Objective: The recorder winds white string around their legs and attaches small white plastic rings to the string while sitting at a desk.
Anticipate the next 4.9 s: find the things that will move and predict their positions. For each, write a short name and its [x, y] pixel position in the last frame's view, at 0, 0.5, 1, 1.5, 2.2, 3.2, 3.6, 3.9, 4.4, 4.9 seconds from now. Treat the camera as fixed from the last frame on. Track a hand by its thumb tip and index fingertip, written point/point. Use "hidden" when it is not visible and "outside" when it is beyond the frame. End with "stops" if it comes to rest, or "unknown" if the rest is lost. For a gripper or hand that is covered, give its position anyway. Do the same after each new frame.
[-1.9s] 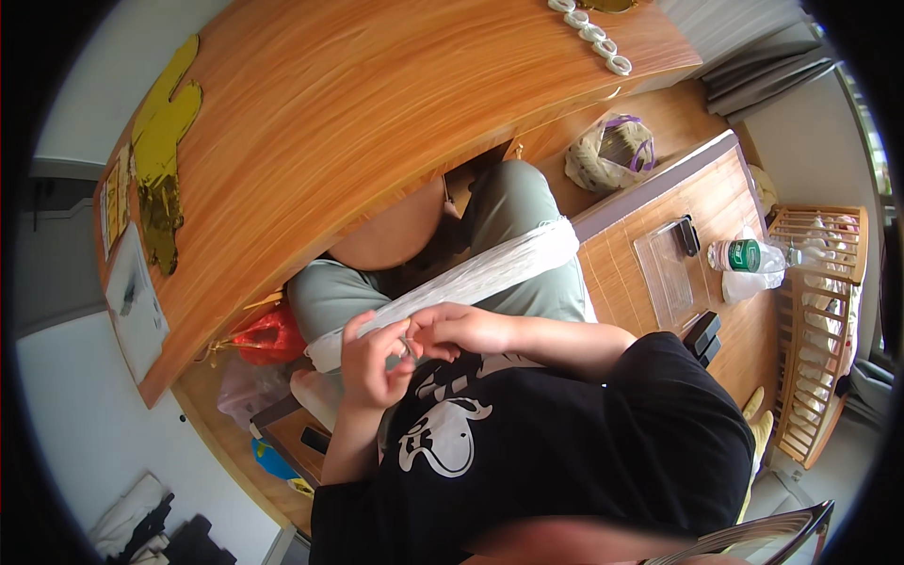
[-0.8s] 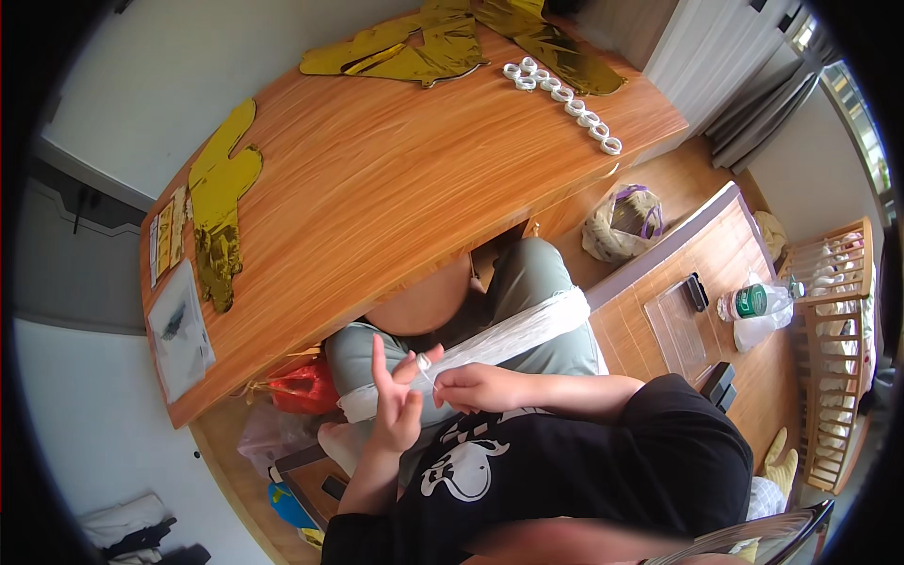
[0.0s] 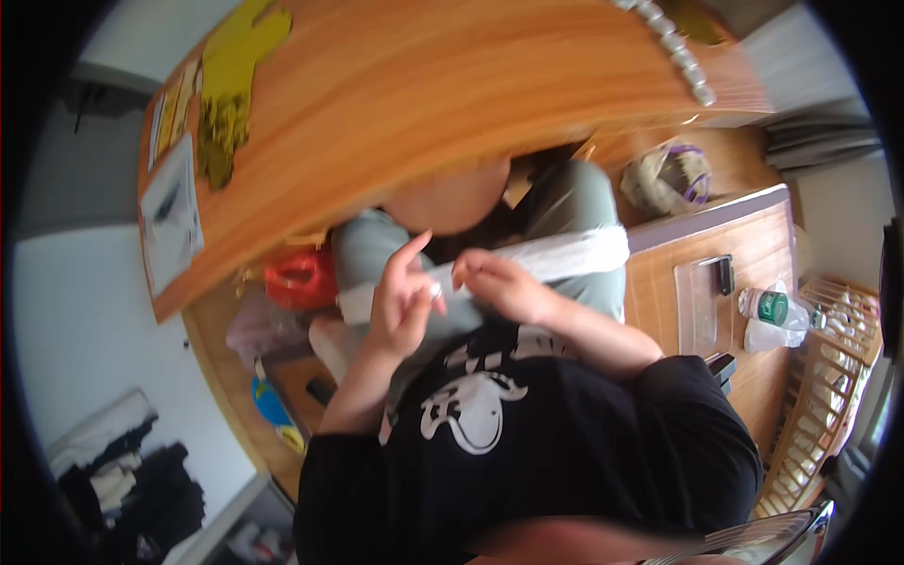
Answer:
small white ribbon coil: [435, 290] [438, 274] [441, 288] [441, 275] [455, 312] [448, 287] [460, 287] [462, 283] [616, 75] outside
left hand: [435, 297]/[417, 232] [440, 280]/[437, 248] [437, 291]/[436, 273] [441, 286]/[431, 246] [460, 319]/[445, 267] [449, 295]/[425, 253] [454, 291]/[419, 262] [443, 278]/[419, 250] [425, 270]/[410, 246] [412, 271]/[401, 252]
right hand: [463, 280]/[459, 290] [451, 277]/[449, 292] [453, 278]/[452, 279] [462, 283]/[456, 274] [468, 304]/[464, 299] [468, 304]/[461, 286] [475, 289]/[470, 279] [480, 282]/[477, 279] [641, 77]/[636, 68] [632, 11]/outside

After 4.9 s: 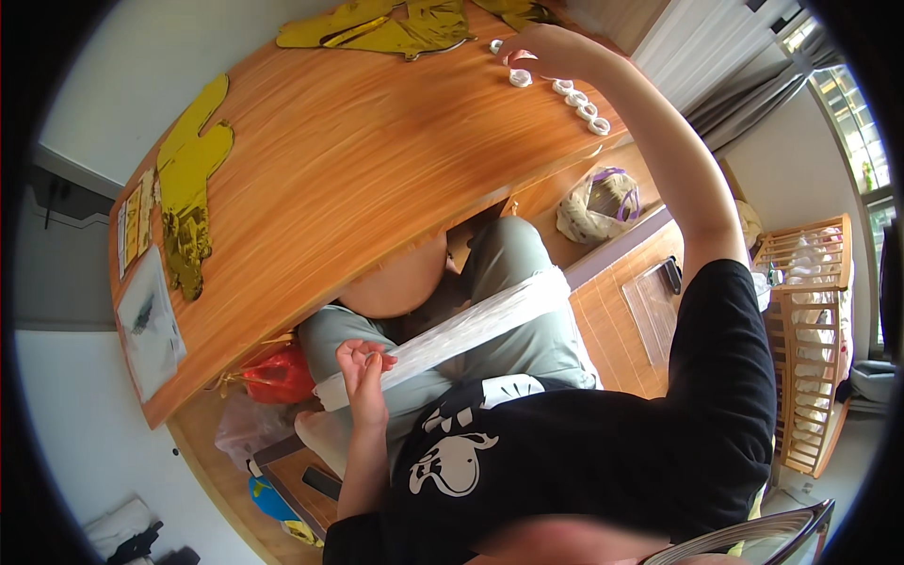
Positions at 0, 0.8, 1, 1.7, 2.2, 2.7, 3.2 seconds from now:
right hand: [521, 68]/[507, 59] [532, 70]/[510, 52] [535, 69]/[515, 50] [586, 465]/[560, 493] [455, 317]/[443, 310] [435, 326]/[436, 326] [425, 310]/[430, 305]

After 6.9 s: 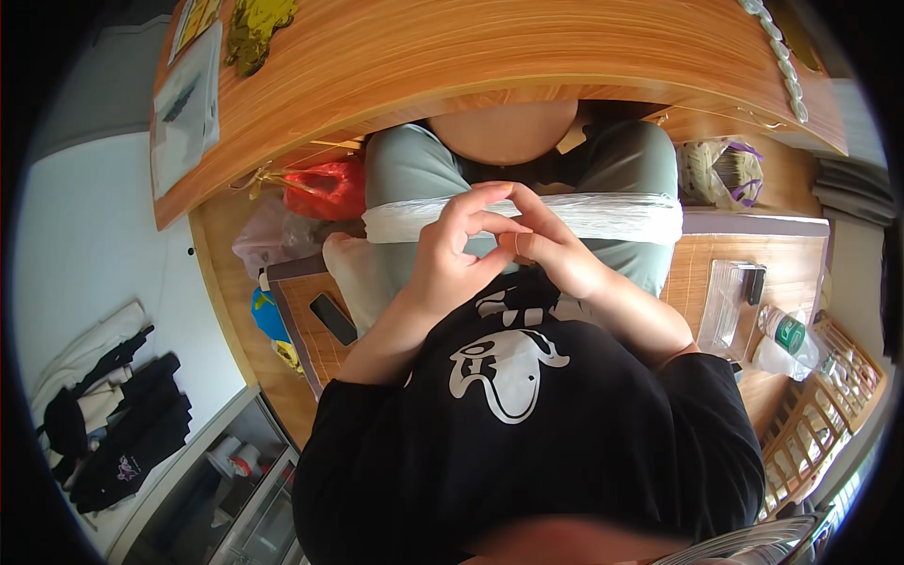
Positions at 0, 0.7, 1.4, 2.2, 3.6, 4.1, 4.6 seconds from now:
small white ribbon coil: [516, 244] [523, 194] [502, 208] [501, 206] [490, 217] [486, 216] [482, 213]
left hand: [518, 244]/[501, 189] [508, 212]/[514, 189] [491, 204]/[493, 175] [481, 232]/[483, 172] [487, 219]/[477, 171] [483, 199]/[473, 158] [475, 193]/[476, 159]
right hand: [513, 242]/[487, 187] [547, 186]/[540, 215] [506, 240]/[502, 260] [512, 249]/[500, 264] [508, 219]/[500, 239] [488, 261]/[485, 258] [495, 231]/[484, 250]

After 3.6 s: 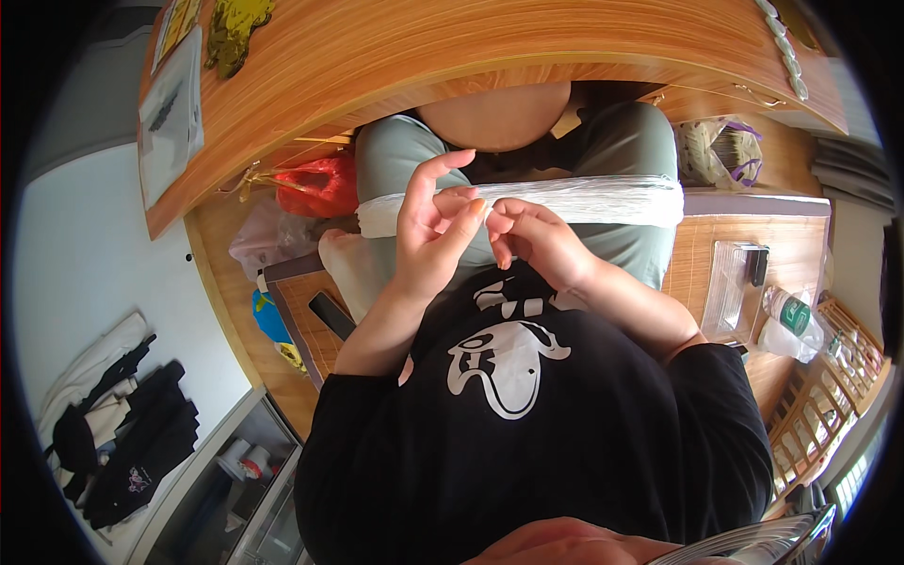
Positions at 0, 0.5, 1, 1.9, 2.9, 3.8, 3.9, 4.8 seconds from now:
small white ribbon coil: [483, 205] [479, 204] [475, 201] [475, 192] [465, 179] [482, 193] [486, 193] [511, 219]
left hand: [480, 207]/[467, 157] [475, 186]/[462, 144] [466, 181]/[465, 145] [446, 207]/[452, 147] [430, 197]/[438, 144] [473, 198]/[448, 145] [483, 202]/[457, 145] [518, 233]/[498, 153]
right hand: [503, 206]/[495, 228] [483, 251]/[480, 247] [489, 219]/[479, 240] [489, 238]/[483, 251] [497, 184]/[491, 202] [495, 219]/[490, 202] [500, 217]/[494, 207] [514, 198]/[521, 207]

